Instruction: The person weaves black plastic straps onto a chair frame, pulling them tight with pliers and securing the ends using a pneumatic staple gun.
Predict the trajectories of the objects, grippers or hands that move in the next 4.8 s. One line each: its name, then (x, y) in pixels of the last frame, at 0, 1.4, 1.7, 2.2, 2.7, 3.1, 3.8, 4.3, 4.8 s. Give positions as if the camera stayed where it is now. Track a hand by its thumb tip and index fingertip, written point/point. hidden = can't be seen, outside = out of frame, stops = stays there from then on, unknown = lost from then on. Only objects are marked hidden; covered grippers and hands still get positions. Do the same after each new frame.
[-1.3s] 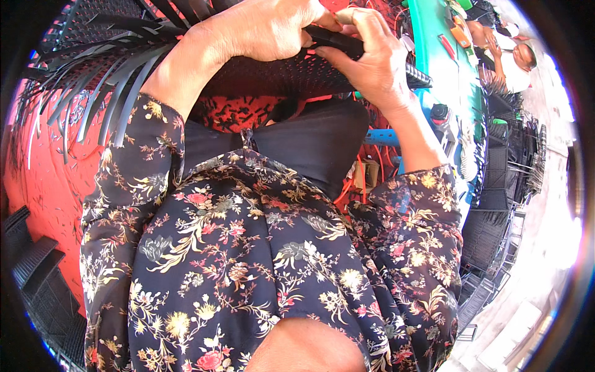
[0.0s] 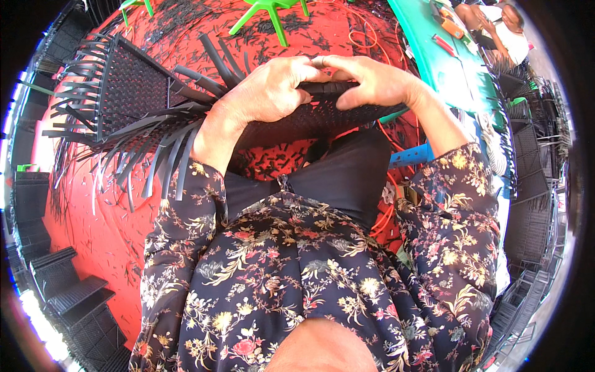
black woven chair frame: (265, 128) (208, 101) (210, 100) (203, 102) (201, 103) (257, 113) (272, 125) (283, 124) (295, 125)
left hand: (302, 96)/(327, 76) (309, 73)/(320, 63) (310, 75)/(328, 59) (312, 77)/(327, 64) (312, 74)/(327, 63) (309, 74)/(328, 62) (321, 85)/(311, 70) (315, 85)/(304, 68) (308, 86)/(318, 63)
right hand: (331, 101)/(310, 65) (321, 62)/(320, 48) (325, 66)/(330, 64) (325, 68)/(328, 66) (317, 67)/(314, 50) (320, 60)/(320, 56) (318, 62)/(324, 59) (313, 50)/(324, 49) (315, 55)/(315, 59)

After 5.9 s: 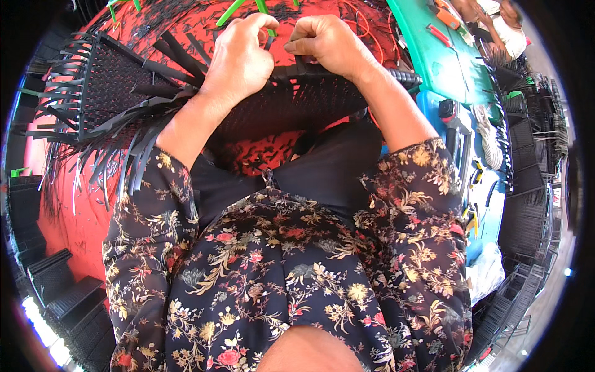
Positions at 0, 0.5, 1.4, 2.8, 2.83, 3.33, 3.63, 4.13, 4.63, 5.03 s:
black woven chair frame: (251, 112) (246, 113) (248, 111) (252, 103) (253, 102) (259, 103) (258, 106) (255, 100) (260, 101) (259, 103)
left hand: (261, 49)/(274, 27) (265, 56)/(281, 52) (282, 61)/(299, 47) (286, 32)/(291, 25) (285, 33)/(291, 26) (285, 32)/(297, 29) (285, 39)/(291, 35) (290, 35)/(302, 30) (282, 35)/(293, 25) (270, 39)/(278, 31)
right hand: (283, 49)/(292, 51) (285, 53)/(283, 54) (289, 43)/(285, 43) (318, 43)/(318, 11) (318, 43)/(319, 11) (313, 46)/(322, 19) (317, 45)/(323, 19) (328, 52)/(327, 27) (463, 148)/(472, 142) (460, 142)/(481, 149)

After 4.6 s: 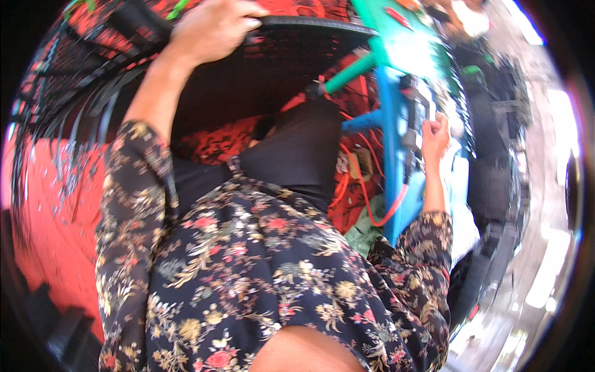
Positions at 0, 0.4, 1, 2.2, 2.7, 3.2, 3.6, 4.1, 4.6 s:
black woven chair frame: (223, 88) (223, 90) (216, 95) stops
gray pneumatic staple gun: (416, 110) (416, 110) (428, 105) (300, 96) (298, 100) stops
left hand: (246, 21)/(257, 11) (234, 26)/(241, 18) (249, 30)/(252, 22) (258, 26)/(262, 21) stops
right hand: (423, 121)/(432, 114) (419, 116)/(440, 121) (406, 128)/(423, 111) (319, 137)/(318, 83) (319, 137)/(316, 87) unknown

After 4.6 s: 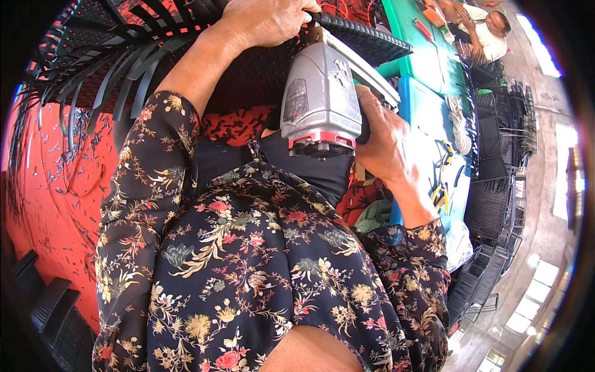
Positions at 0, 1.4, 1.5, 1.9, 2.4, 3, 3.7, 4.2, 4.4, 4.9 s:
black woven chair frame: (246, 79) (246, 74) (244, 77) (248, 78) (238, 79) (272, 69) (232, 75) (225, 76) stops
gray pneumatic staple gun: (327, 97) (331, 101) (338, 102) (455, 142) (437, 126) (461, 140) (430, 113) stops
yellow-handled cutting pliers: (441, 194) (441, 194) (441, 194) (441, 194) (441, 194) (441, 194) (439, 196) (373, 59) (350, 40) (336, 32)
left hand: (306, 16)/(308, 10) (294, 18)/(302, 10) (294, 21)/(304, 11) (294, 24)/(306, 11) (283, 22)/(294, 9) (267, 17)/(284, 5) (258, 30)/outside (279, 16)/(280, 6) (275, 15)/(278, 9) (274, 30)/(281, 21)
right hand: (347, 134)/(352, 85) (344, 127)/(353, 83) (348, 130)/(356, 80) (409, 139)/(425, 113) (420, 131)/(437, 129) (417, 116)/(438, 111) (431, 200)/(447, 192) (369, 75)/(377, 46) (350, 55)/(359, 27) (343, 47)/(345, 14)

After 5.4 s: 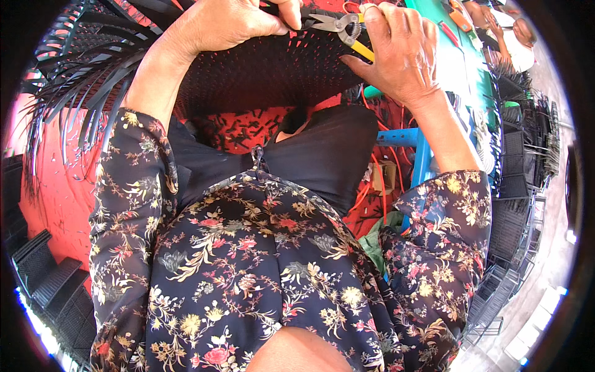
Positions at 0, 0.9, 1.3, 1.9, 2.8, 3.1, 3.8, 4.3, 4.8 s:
black woven chair frame: (232, 79) (231, 64) (232, 69) (228, 70) (242, 82) (247, 85) (270, 99) (280, 101) (280, 96)
yellow-handled cutting pliers: (350, 30) (363, 13) (479, 144) hidden hidden hidden hidden hidden hidden
left hand: (278, 30)/(290, 28) (283, 10)/(293, 7) outside outside (311, 2)/outside (310, 21)/(311, 7) (312, 51)/(302, 36) (313, 54)/(301, 38) (297, 53)/(317, 30)
right hand: (352, 45)/(365, 8) (370, 16)/(380, 4) (463, 136)/(478, 131) (398, 74)/(402, 46) outside/(330, 5) outside/(332, 11) outside/(351, 18) outside/(336, 6) (294, 19)/(314, 24)

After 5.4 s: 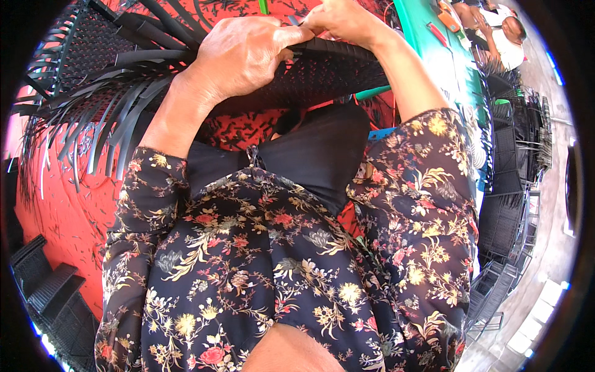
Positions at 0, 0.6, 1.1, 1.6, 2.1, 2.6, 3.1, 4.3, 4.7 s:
black woven chair frame: (265, 98) (263, 96) (260, 100) (252, 97) (251, 96) (256, 102) (286, 95) (204, 121) (202, 106)
left hand: (284, 51)/(305, 32) (286, 51)/(310, 31) (288, 56)/(314, 36) (277, 49)/(300, 30) (284, 48)/(306, 27) (295, 55)/(293, 35) (303, 60)/(288, 45) (241, 178)/(242, 147) (247, 161)/(249, 135)
right hand: (299, 29)/(292, 22) (315, 26)/(302, 23) (312, 39)/(299, 34) (305, 61)/(304, 45) (310, 70)/(316, 68) (314, 32)/(320, 28) (318, 39)/(319, 21) (317, 169)/(311, 147) (283, 168)/(285, 135)

